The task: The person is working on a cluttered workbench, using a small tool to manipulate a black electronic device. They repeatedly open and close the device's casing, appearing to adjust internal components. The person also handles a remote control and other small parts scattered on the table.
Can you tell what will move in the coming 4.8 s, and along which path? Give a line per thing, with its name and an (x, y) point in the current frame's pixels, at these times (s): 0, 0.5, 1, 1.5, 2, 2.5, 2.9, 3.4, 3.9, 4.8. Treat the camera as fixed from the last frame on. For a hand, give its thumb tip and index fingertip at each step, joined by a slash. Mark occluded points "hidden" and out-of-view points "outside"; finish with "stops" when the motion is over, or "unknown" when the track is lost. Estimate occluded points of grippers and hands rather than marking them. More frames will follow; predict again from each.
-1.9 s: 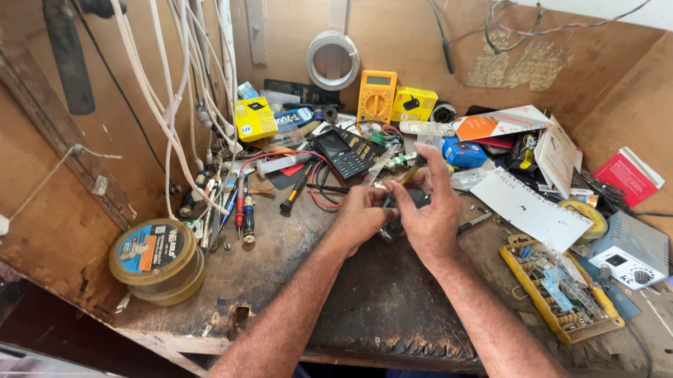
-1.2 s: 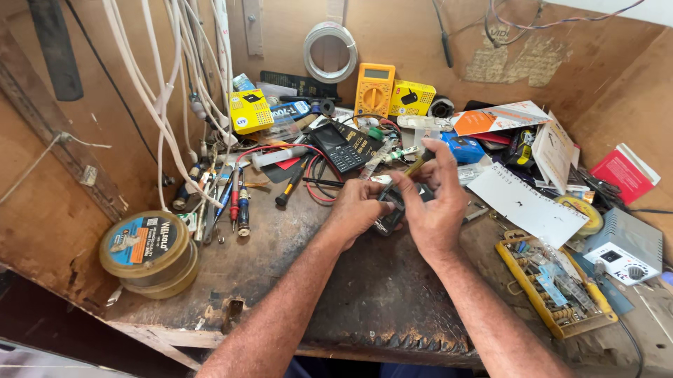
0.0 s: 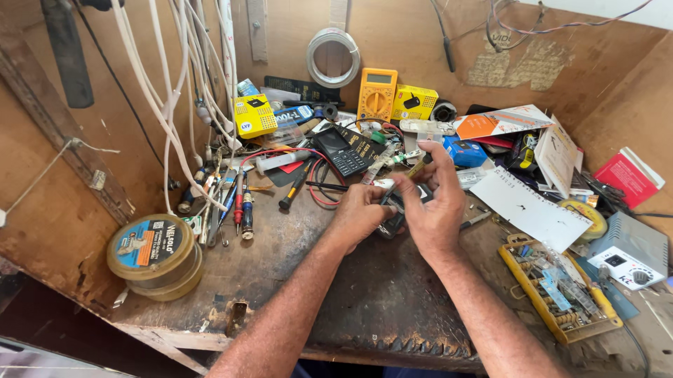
right hand: (395, 176)/(422, 143) (398, 174)/(425, 140) (392, 180)/(417, 140) (398, 174)/(420, 137) (399, 171)/(425, 138) (412, 169)/(433, 137) (416, 169)/(437, 139) (416, 168)/(434, 137) (418, 170)/(435, 137) (410, 171)/(438, 137)

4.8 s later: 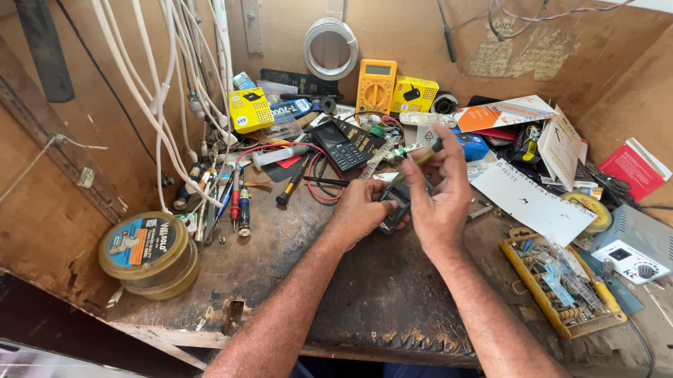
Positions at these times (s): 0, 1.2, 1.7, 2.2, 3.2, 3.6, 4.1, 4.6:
black mobile phone with open back: (394, 207) (392, 206) (388, 191) (386, 193) (386, 191) (389, 192) (389, 192) (373, 181)
gold precision screwdriver with black cap: (416, 163) (412, 160) (410, 159) (410, 160) (408, 160) (416, 160) (433, 166) (439, 170)
left hand: (395, 205)/(401, 199) (392, 205)/(398, 200) (391, 198)/(387, 170) (389, 200)/(389, 173) (389, 202)/(388, 178) (390, 201)/(389, 176) (389, 201)/(391, 176) (399, 185)/(374, 169)
right hand: (407, 165)/(436, 130) (398, 166)/(428, 129) (398, 164)/(425, 126) (396, 169)/(426, 130) (402, 167)/(432, 127) (409, 165)/(439, 126) (436, 165)/(470, 130) (440, 168)/(467, 136)

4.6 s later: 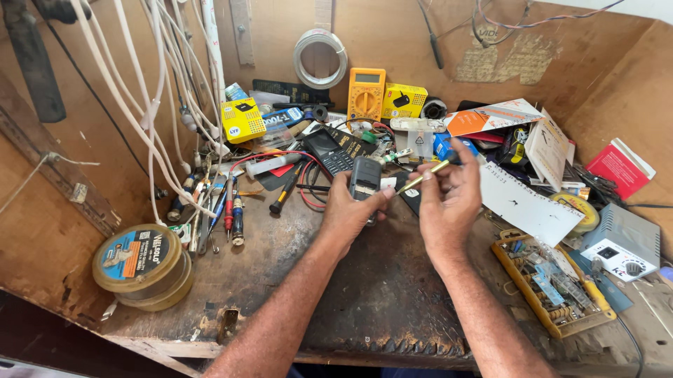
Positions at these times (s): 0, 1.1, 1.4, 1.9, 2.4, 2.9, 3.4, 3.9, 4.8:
gold precision screwdriver with black cap: (428, 174) (429, 178) (423, 173) (432, 172) (430, 167) (420, 168) (426, 172) (430, 170) (411, 173)
left hand: (390, 190)/(366, 175) (386, 196)/(370, 177) (357, 171)/(355, 170) (374, 189)/(370, 173) (373, 191)/(372, 174) (375, 193)/(375, 179) stops
right hand: (429, 172)/(453, 141) (427, 175)/(448, 148) (416, 180)/(439, 148) (425, 169)/(447, 157) (411, 172)/(464, 135) (405, 174)/(449, 137) (411, 173)/(449, 147) (415, 172)/(459, 140) (398, 179)/(428, 142)

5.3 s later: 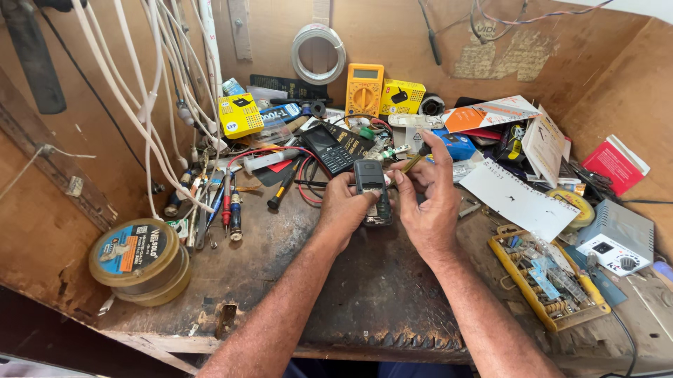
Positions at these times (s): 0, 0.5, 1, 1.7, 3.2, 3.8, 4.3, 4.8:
black mobile phone with open back: (372, 192) (372, 194) (372, 196) (372, 197) (376, 170) (372, 175) (370, 190) (374, 184)
gold precision screwdriver with black cap: (409, 166) (412, 164) (412, 166) (411, 167) (431, 165) (435, 168) (417, 177) (403, 188)
left hand: (377, 192)/(371, 177) (376, 195)/(376, 179) (377, 198)/(376, 181) (376, 198)/(376, 181) (376, 177)/(371, 162) (370, 179)/(366, 168) (374, 180)/(369, 165) (375, 183)/(366, 160)
right hand: (396, 175)/(424, 134) (398, 171)/(423, 136) (399, 168)/(423, 137) (402, 171)/(423, 138) (423, 168)/(447, 138) (426, 167)/(450, 140) (414, 177)/(424, 155) (414, 189)/(425, 156)

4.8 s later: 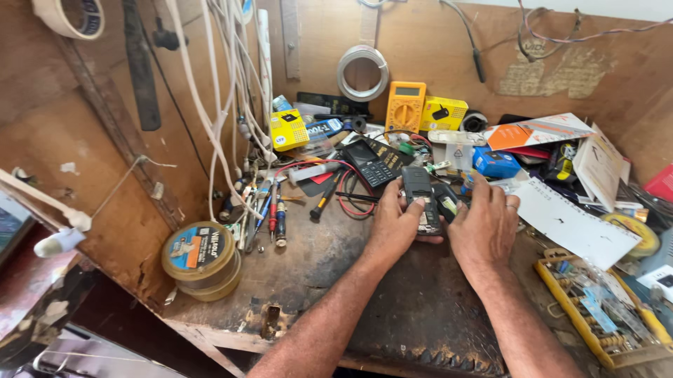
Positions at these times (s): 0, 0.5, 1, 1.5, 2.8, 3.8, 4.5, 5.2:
black mobile phone with open back: (421, 201) (409, 186) (419, 190) (428, 192) (401, 217) (402, 218) (404, 217) (390, 189)
gold precision screwdriver with black cap: (450, 207) hidden hidden hidden (469, 221) hidden hidden hidden
left hand: (421, 200)/(413, 176) (394, 172)/(401, 173) (412, 190)/(409, 173) (392, 171)/(395, 166) (284, 186)/(278, 179) (329, 136)/(332, 137) (378, 186)/(376, 186) (398, 189)/(396, 190)
right hand: (462, 208)/(475, 176) (406, 218)/(425, 178) (411, 216)/(432, 176) (419, 212)/(448, 172) (396, 235)/(409, 200) (399, 224)/(415, 195) (402, 225)/(422, 205) (410, 220)/(427, 211)

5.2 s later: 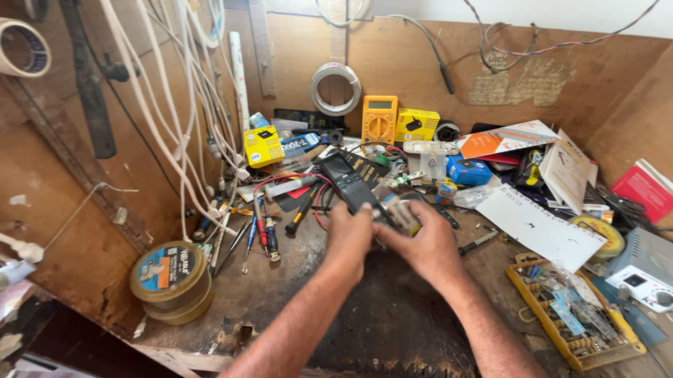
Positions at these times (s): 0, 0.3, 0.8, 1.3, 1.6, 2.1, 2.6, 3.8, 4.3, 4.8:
black mobile phone with open back: (360, 200) (359, 205) (366, 212) (381, 217) (388, 213) (384, 213) (387, 212) (377, 212) stops
flat metal pry tool: (403, 216) (428, 215) (402, 212) (421, 206) (430, 209) (420, 227) (420, 229) (419, 230) (415, 232) (415, 236)
left hand: (368, 199)/(367, 200) (355, 193)/(360, 190) (362, 197)/(368, 196) (385, 227)/(378, 198) (391, 225)/(382, 197) (388, 225)/(382, 201) (392, 223)/(385, 198) (378, 195)/(376, 185) (385, 188)/(383, 181) (384, 187)/(380, 182)
right hand: (378, 230)/(396, 220) (398, 233)/(429, 205) (390, 234)/(416, 220) (422, 211)/(430, 215) (429, 218)/(431, 212) (414, 226)/(417, 217) (412, 225)/(417, 218) (410, 224)/(413, 218) (406, 225)/(408, 216) (403, 229)/(407, 217)

